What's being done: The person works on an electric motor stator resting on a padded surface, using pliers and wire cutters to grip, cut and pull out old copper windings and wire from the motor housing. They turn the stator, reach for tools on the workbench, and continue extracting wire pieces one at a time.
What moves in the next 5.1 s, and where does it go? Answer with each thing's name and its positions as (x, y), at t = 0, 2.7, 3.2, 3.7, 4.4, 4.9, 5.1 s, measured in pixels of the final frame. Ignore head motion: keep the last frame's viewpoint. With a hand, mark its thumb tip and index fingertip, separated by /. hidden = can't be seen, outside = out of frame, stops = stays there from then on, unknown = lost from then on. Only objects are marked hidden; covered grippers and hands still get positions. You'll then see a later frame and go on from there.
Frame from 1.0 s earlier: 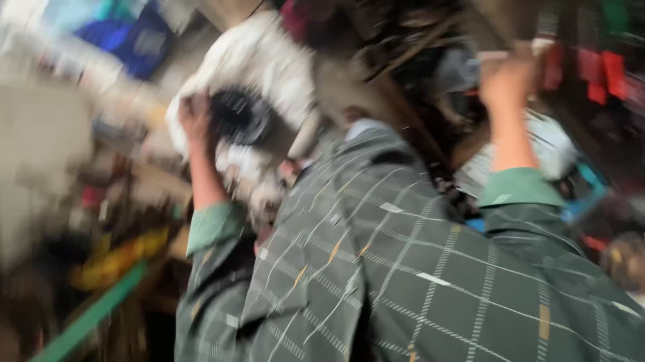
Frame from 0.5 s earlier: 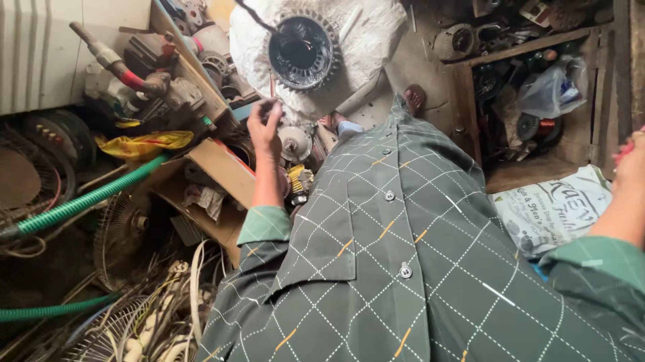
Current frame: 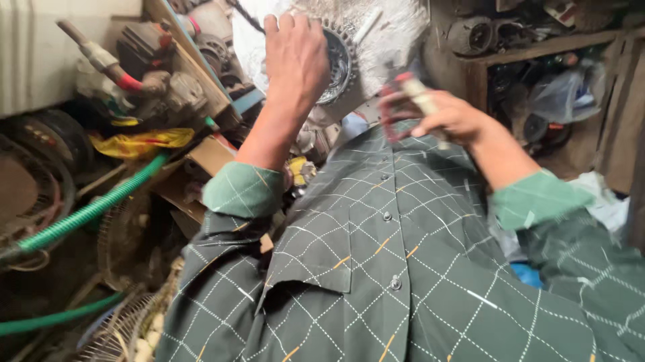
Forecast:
pliers with red and cream handles: (405, 99) (380, 91) (368, 114) (392, 108) (386, 106) (380, 114) (384, 126)
bundle of dark copper winding wire: (248, 16) (248, 16) (296, 48) (341, 79) (346, 73) (342, 80) (342, 83)
round finned motor stator housing: (324, 62) (331, 58) (313, 53) (317, 60) stops
left hand: (318, 44)/(314, 37) (318, 7)/(309, 18) (351, 50)/(328, 48) (356, 72)/(343, 89) (337, 67)/(342, 84) (339, 77)/(339, 96) (343, 83)/(342, 102)
right hand: (425, 134)/(391, 101) (376, 92)/(382, 75) (378, 142)/(372, 96) (432, 124)/(388, 110) (403, 130)/(388, 120) (391, 132)/(375, 110) (400, 147)/(381, 120)

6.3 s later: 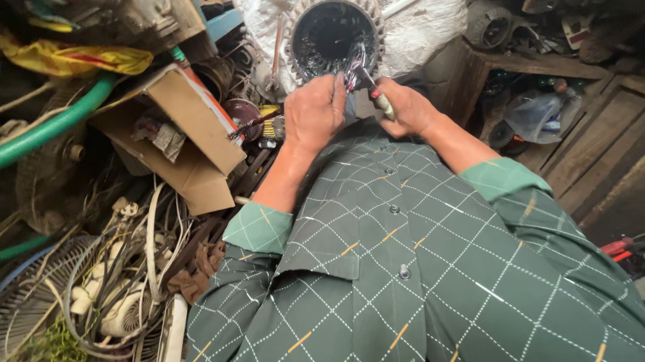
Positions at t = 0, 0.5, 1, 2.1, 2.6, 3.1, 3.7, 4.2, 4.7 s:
pliers with red and cream handles: (376, 97) (421, 119) (370, 29) (495, 70) (358, 104) (369, 121) (413, 148) (391, 158) (385, 126)
bundle of dark copper winding wire: (348, 78) (355, 88) (364, 76) (347, 81) outside outside (352, 63) (350, 96) (353, 52)
left hand: (344, 77)/(334, 93) (342, 95)/(337, 105) (348, 91)/(343, 100) (315, 139)/(302, 148) (252, 67)/(298, 69) (275, 50)/(309, 53) (353, 136)/(351, 137) (355, 171)/(337, 160) (333, 144)/(318, 141)
right hand: (383, 122)/(375, 98) (428, 156)/(404, 102) (392, 38)/(392, 22) (496, 118)/(493, 96) (366, 125)/(361, 103) (379, 153)/(378, 126) (374, 167)/(405, 144) (365, 181)/(386, 149) (402, 92)/(378, 80)

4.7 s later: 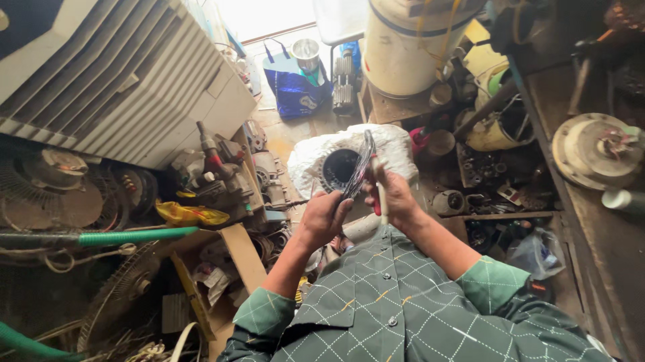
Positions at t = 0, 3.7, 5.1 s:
pliers with red and cream handles: (379, 194) (380, 173) hidden
bundle of dark copper winding wire: (355, 179) hidden (314, 156)
left hand: (349, 204)/(340, 208) (322, 192)/(321, 194) (301, 178)/(296, 188)
right hand: (379, 166)/(368, 171) (384, 190)/(376, 171) (319, 145)/(325, 135)

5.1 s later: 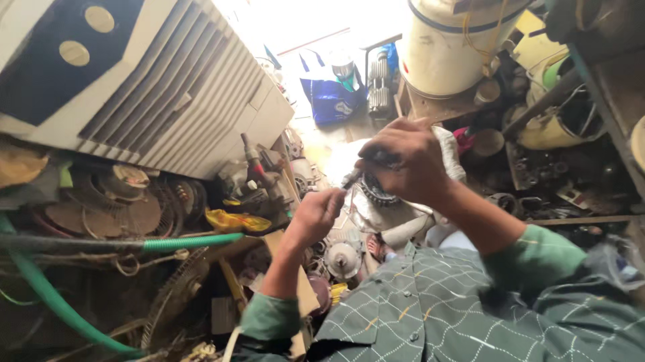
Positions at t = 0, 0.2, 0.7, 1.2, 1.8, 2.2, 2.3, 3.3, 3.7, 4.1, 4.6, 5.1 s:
bundle of dark copper winding wire: (355, 175) (382, 202) (442, 217) (472, 236) (483, 248) (479, 258) (479, 261) (432, 228) (419, 203) (434, 198) (458, 202) (478, 245)
left hand: (342, 195)/(336, 205) (363, 218)/(349, 222) (434, 232)/(414, 234) (450, 243)/(429, 246) (460, 256)/(443, 259) (473, 269)/(450, 266) (468, 271)/(446, 268) (435, 238)/(423, 231) (397, 212)/(382, 198) (389, 194)/(389, 192) (457, 241)/(458, 201) (437, 235)/(449, 218)
right hand: (360, 167)/(367, 157) (384, 177)/(392, 151) (471, 206)/(457, 195) (511, 254)/(499, 228) (499, 254)/(510, 224) (498, 265)/(492, 252) (500, 271)/(496, 255) (444, 254)/(441, 213) (443, 219)/(446, 218) (454, 212)/(469, 199) (462, 201)/(485, 189) (497, 263)/(480, 243)

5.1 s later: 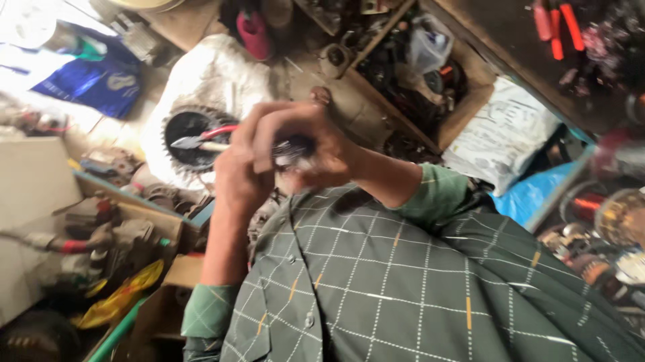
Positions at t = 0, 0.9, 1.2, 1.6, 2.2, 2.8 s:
bundle of dark copper winding wire: (292, 151) (250, 145) (285, 112) (327, 75) outside hidden
left hand: (271, 158)/(265, 136) (269, 168)/(256, 147) (299, 165)/(276, 117) (289, 159)/(253, 118) (257, 195)/(237, 184) (251, 195)/(228, 190)
right hand: (287, 187)/(273, 166) (253, 172)/(222, 138) (272, 149)/(266, 139) (343, 100)/(356, 79) outside unknown

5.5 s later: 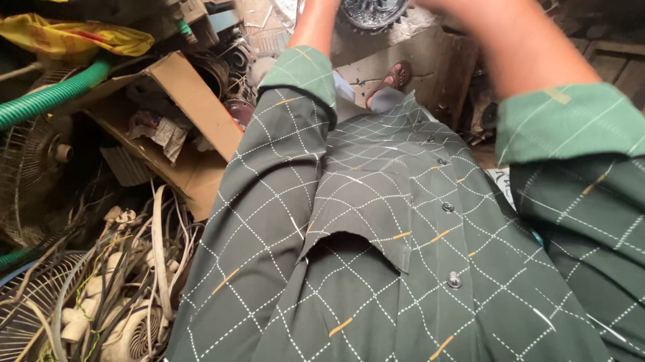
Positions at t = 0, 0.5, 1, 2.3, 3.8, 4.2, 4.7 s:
pliers with red and cream handles: (380, 3) (380, 3) (380, 3) hidden (357, 0) outside (366, 20)
right hand: (450, 24)/(451, 12) (416, 29)/(424, 27) (379, 39)/(390, 41) unknown

